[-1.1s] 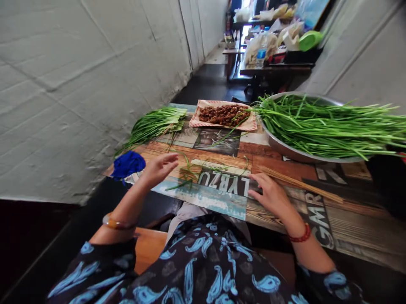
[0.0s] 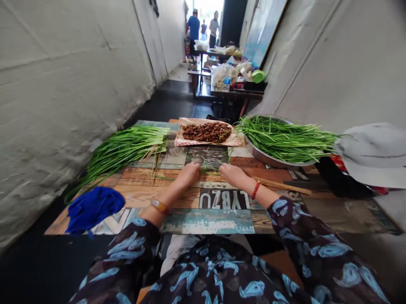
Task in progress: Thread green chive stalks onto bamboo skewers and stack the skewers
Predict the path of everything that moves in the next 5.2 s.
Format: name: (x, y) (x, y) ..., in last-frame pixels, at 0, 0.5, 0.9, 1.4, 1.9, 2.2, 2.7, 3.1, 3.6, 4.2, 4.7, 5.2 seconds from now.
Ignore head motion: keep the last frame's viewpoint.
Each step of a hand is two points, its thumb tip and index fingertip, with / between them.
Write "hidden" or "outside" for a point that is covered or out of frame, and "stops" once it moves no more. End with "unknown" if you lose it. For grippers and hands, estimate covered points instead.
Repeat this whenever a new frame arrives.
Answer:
small bunch of chive scraps: (210, 168) (217, 159) (232, 165) (281, 128) hidden hidden hidden hidden hidden hidden hidden hidden
short green chive piece: hidden hidden (184, 191) (184, 191) (184, 191) (184, 191) (201, 181) (215, 172) (234, 161) (240, 116) hidden hidden
short green chive piece: hidden hidden hidden (244, 191) (244, 191) (244, 191) (238, 185) hidden hidden hidden hidden hidden
thin green chive stalk: hidden hidden hidden hidden (219, 151) (219, 151) (219, 151) (219, 151) (225, 147) (270, 143) hidden hidden
left hand: (198, 171)/(200, 172) (210, 165)/(212, 164) (239, 154)/(240, 153) (241, 155)/(240, 148) (196, 172)/(195, 167) (176, 191)/(178, 182) (189, 180)/(190, 185) (217, 166)/(219, 168) (231, 170)/(227, 172) (243, 127)/(240, 130) (200, 147)/(202, 145) (201, 148)/(201, 144)
right hand: (222, 170)/(222, 171) (222, 161)/(223, 155) (233, 156)/(229, 150) (278, 128)/(277, 124) (225, 177)/(225, 172) (243, 156)/(239, 156) (239, 189)/(242, 189) (268, 146)/(265, 147) (231, 154)/(222, 150) (268, 131)/(261, 132) (236, 159)/(232, 153) (224, 152)/(221, 144)

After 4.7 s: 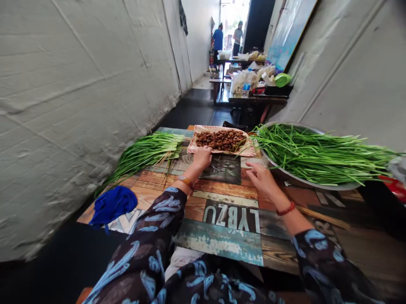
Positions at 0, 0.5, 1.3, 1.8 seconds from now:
red-striped paper tray of brown food pieces: (221, 141) (222, 140) (230, 170) (229, 169)
left hand: (212, 155)/(214, 152) (212, 155)/(214, 151) (219, 196)/(222, 188) (209, 182)/(209, 187)
right hand: (248, 171)/(244, 164) (237, 161)/(234, 152) (263, 188)/(257, 184) (252, 182)/(245, 176)

